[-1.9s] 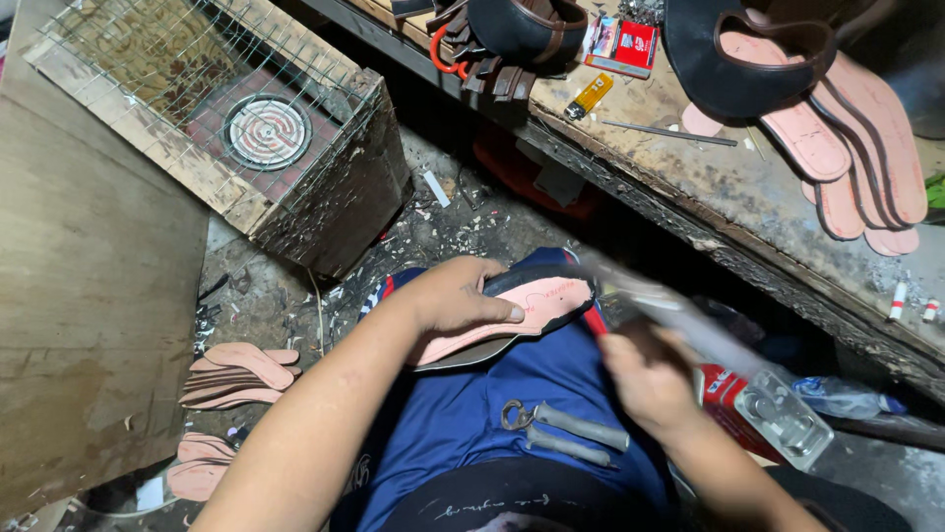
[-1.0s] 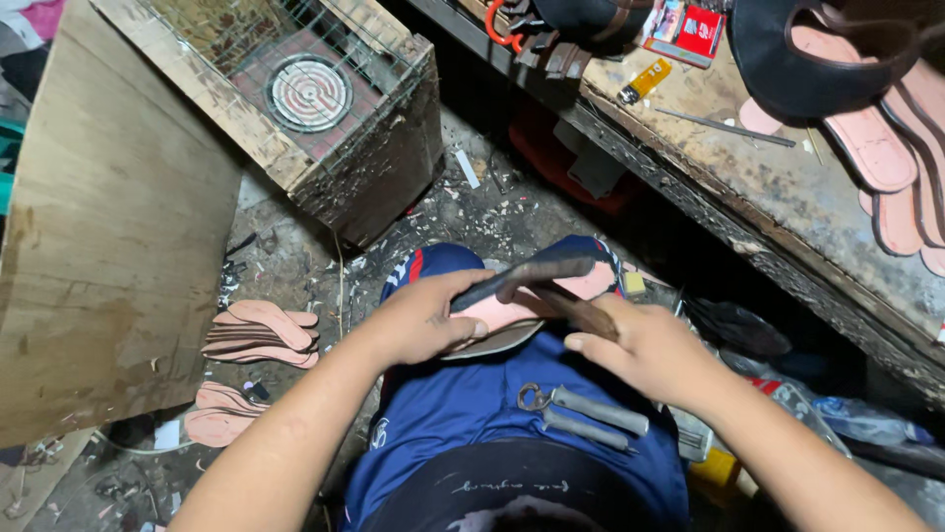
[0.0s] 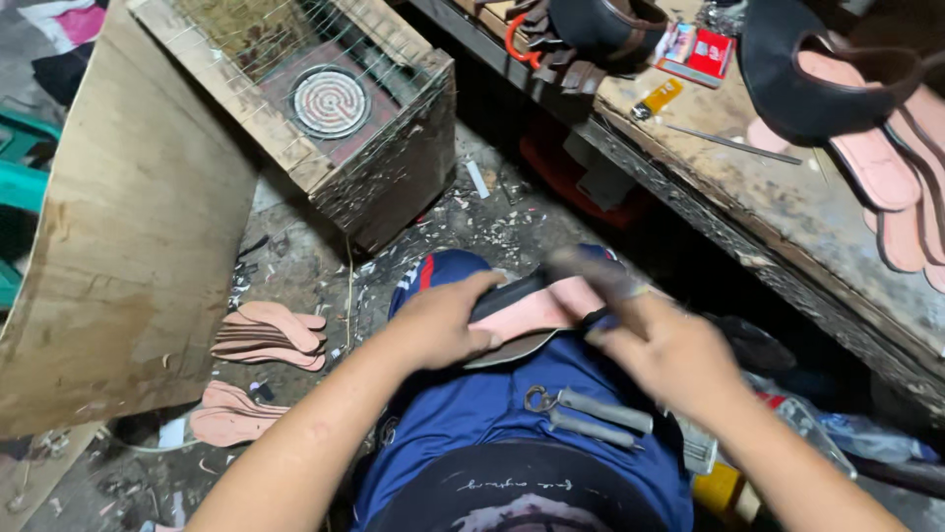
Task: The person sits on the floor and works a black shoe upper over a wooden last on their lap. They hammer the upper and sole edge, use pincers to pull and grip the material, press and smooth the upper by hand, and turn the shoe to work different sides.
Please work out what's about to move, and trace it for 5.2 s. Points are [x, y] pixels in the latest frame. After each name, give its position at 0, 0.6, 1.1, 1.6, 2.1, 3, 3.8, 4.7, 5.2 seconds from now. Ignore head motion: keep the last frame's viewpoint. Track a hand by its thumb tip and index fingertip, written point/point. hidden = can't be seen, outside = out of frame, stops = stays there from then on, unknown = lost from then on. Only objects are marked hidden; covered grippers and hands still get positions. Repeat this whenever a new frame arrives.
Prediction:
black shoe on wooden last: [524, 310] [526, 259] [500, 301] [524, 307] [515, 312] [515, 304] [520, 289] [516, 325] [482, 351]
wooden-handled cobbler's hammer: [613, 296] [822, 237] [829, 255] stops
grey-handled pincers: [585, 414] [585, 414] [559, 409] [614, 360] [608, 344] [596, 331] [589, 332] [624, 384] [595, 389]
left hand: [496, 347]/[501, 282] [498, 239]/[478, 192] [449, 321]/[440, 278] [504, 287]/[491, 287] [545, 328]/[559, 285] [546, 322]/[553, 281] [561, 294]/[538, 275] [491, 306]/[469, 256] [480, 312]/[448, 280]
right hand: [606, 332]/[611, 288] [785, 287]/[833, 255] [560, 428]/[567, 398] [597, 379]/[596, 356] [593, 364]/[612, 346] [607, 359]/[608, 338] [596, 358]/[599, 339] [599, 402]/[598, 370] [580, 407]/[583, 383]

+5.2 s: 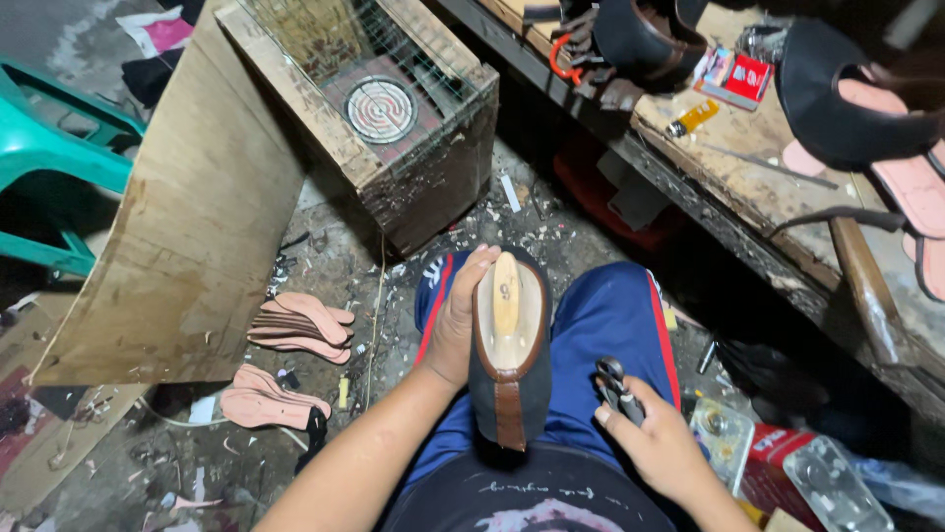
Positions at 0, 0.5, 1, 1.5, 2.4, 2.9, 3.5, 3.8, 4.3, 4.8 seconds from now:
black shoe on wooden last: [509, 343] [518, 349] [531, 346] [575, 311] [594, 290] [506, 345] [518, 315] [555, 285] [546, 291] [518, 282]
grey-handled pincers: [617, 393] [637, 378] [625, 373] [647, 392] [647, 392] [647, 392] [647, 392] [647, 392] [625, 415] [544, 348]
left hand: [510, 308]/[484, 271] [489, 311]/[482, 270] [494, 328]/[481, 283] [519, 323]/[521, 271] [543, 312]/[550, 261] [476, 321]/[480, 275] [490, 304]/[486, 256] [522, 308]/[519, 262] [516, 292]/[514, 267] [489, 318]/[487, 274]
right hand: [601, 413]/[605, 391] [613, 398]/[615, 372] [610, 398]/[611, 333] [615, 338]/[645, 308] [645, 238]/[652, 270] [534, 422]/[535, 343] [553, 464]/[569, 371] [584, 530]/[595, 439] [615, 442]/[638, 393] [535, 383]/[527, 359]

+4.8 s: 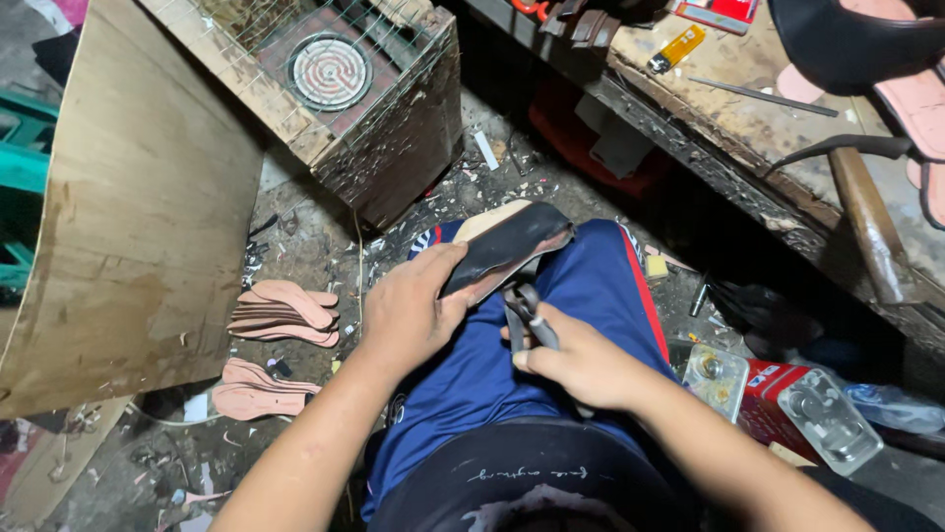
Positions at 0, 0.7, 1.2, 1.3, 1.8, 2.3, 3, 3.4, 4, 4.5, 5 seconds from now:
black shoe on wooden last: [495, 254] [497, 254] [504, 257] [505, 255] [514, 261] [518, 255] [524, 254] stops
grey-handled pincers: [529, 322] [504, 306] [502, 313] [502, 311] [515, 317] [524, 304] [530, 302] [528, 303] [538, 296] [550, 291] [548, 290]
left hand: [467, 296]/[461, 248] [480, 303]/[478, 248] [483, 295]/[487, 251] [476, 283]/[480, 250] [484, 303]/[489, 262] [491, 291]/[505, 249] [502, 289]/[522, 246] [505, 281]/[521, 240] [512, 278]/[523, 232] [515, 275]/[521, 231] [520, 274]/[514, 228]
right hand: [522, 358]/[513, 332] [512, 320]/[509, 287] [520, 350]/[528, 320] [523, 344]/[531, 317] [535, 345]/[542, 327] [557, 330]/[553, 303] [562, 325]/[560, 304] [556, 325]/[555, 309] [569, 313]/[570, 298] [573, 314]/[574, 299] [580, 297]/[584, 292]

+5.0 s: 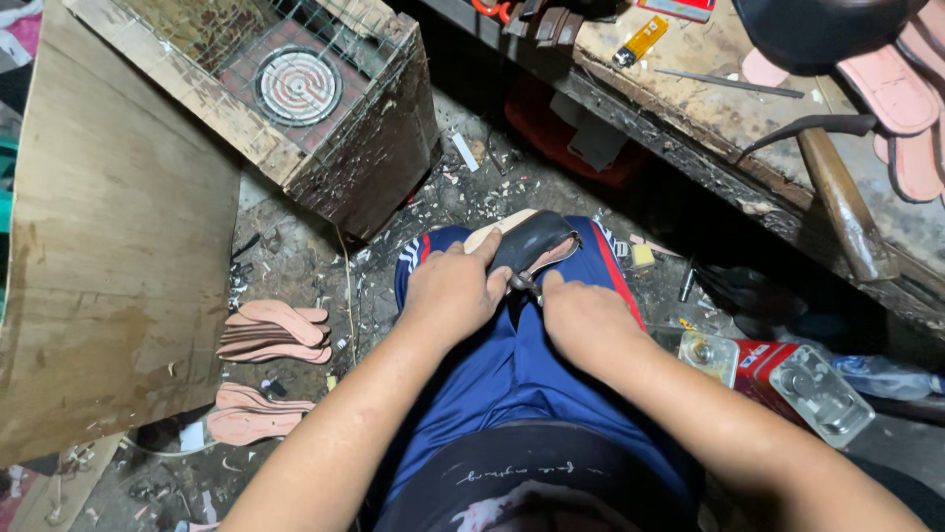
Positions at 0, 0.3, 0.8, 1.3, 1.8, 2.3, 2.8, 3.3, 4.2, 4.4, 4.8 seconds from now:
black shoe on wooden last: [509, 251] [514, 250] [512, 250] [520, 251] [505, 286] [503, 285] [501, 286] [497, 284] [497, 281] [494, 283] [489, 264]
wooden-handled cobbler's hammer: [839, 195] [839, 195] [839, 195] [839, 195] [774, 223] [596, 293] [595, 277] [534, 295] [521, 298] [573, 299] [531, 283]
grey-handled pincers: [533, 291] [537, 287] [561, 338] [600, 390] stops
left hand: [504, 278]/[494, 231] [508, 272]/[491, 233] [517, 268]/[489, 250] [523, 271]/[497, 238] [474, 318]/[470, 284] [478, 313]/[476, 285] [477, 312]/[471, 283] [473, 314]/[470, 286] [468, 315]/[460, 295] [473, 312]/[468, 286] [459, 300]/[452, 248]
right hand: [565, 295]/[569, 290] [572, 299]/[575, 286] [588, 347]/[587, 331] [736, 267]/[780, 220] [744, 273]/[738, 264] [591, 331]/[606, 298] [584, 306]/[594, 295] [545, 341]/[575, 319] [541, 333]/[560, 307] [583, 325]/[607, 301] [549, 330]/[563, 305]

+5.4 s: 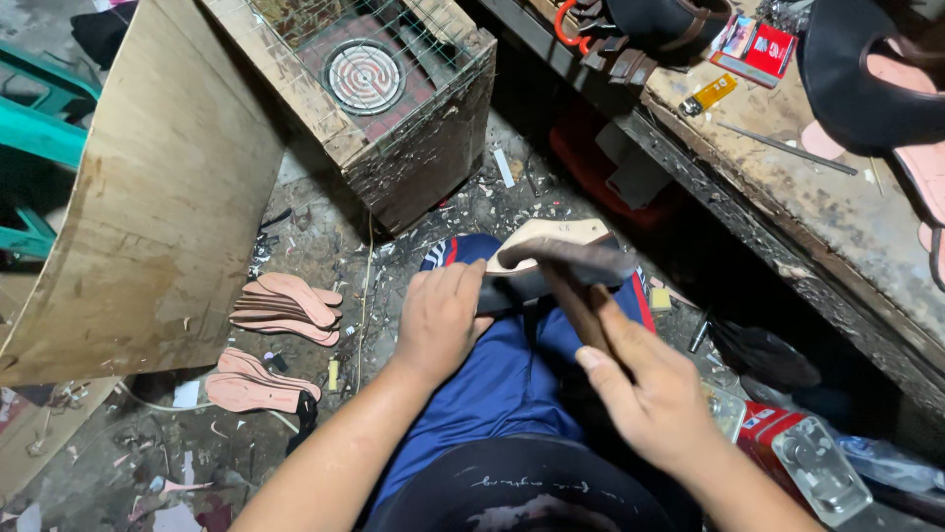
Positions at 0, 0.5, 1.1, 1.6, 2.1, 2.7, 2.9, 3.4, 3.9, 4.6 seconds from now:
black shoe on wooden last: [524, 273] [533, 267] [534, 263] [537, 270] [508, 244] [520, 241] [588, 264] [480, 283] [470, 282] [475, 269]
wooden-handled cobbler's hammer: [576, 303] [601, 303] [634, 281] [589, 291] [791, 225] [861, 249] stops
grey-handled pincers: [617, 421] [617, 421] [617, 421] [617, 421] [617, 421] [617, 421] [617, 421] [586, 385] [638, 454] hidden
left hand: [492, 324]/[484, 263] [496, 316]/[486, 262] [498, 314]/[487, 262] [497, 321]/[492, 267] [484, 297]/[477, 270] [505, 298]/[508, 281] [524, 322]/[585, 321] [438, 240]/[500, 242] [424, 242]/[487, 245] [437, 254]/[467, 234]
right hand: [582, 351]/[597, 286] [599, 342]/[608, 283] [622, 330]/[644, 275] [594, 348]/[604, 285] [771, 279]/[804, 225] [756, 278]/[785, 244] [622, 309]/[602, 275] [580, 403]/[584, 353] [651, 461]/[653, 451] [596, 377]/[591, 355]

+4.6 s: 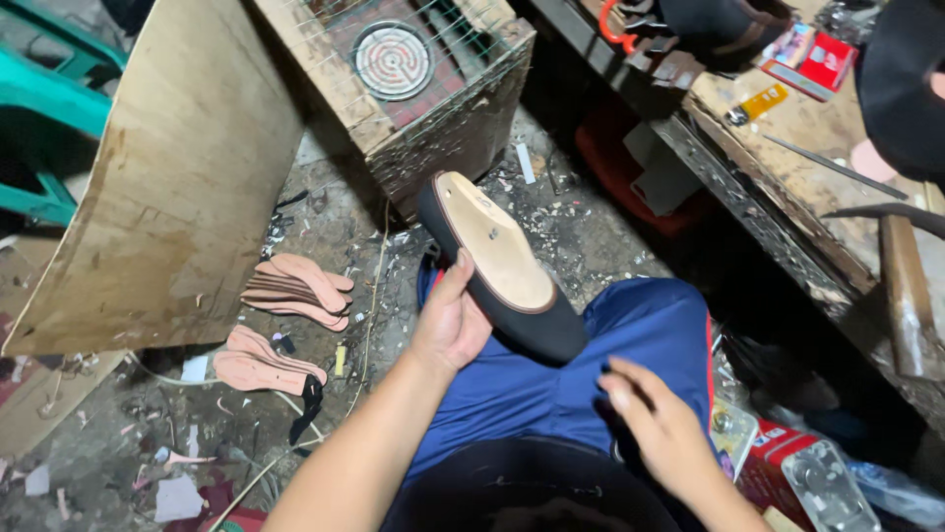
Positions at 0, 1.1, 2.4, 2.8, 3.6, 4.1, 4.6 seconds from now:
black shoe on wooden last: [499, 269] [572, 346] [486, 330] [491, 337] [510, 348] [497, 345] [524, 346]
grey-handled pincers: hidden [646, 465] [648, 453] [614, 401] [599, 443] [552, 397] [618, 421]
left hand: [462, 252]/[493, 232] [611, 373]/[584, 308] [469, 291]/[478, 231] [472, 206]/[490, 240] [526, 249]/[533, 266] [496, 238]/[501, 262] [537, 258]/[559, 263]
right hand: [614, 389]/[609, 364] [633, 223]/[607, 223] [640, 463]/[671, 427] [609, 402]/[589, 365] [589, 354]/[510, 366] [519, 342]/[497, 343] [590, 355]/[552, 366]

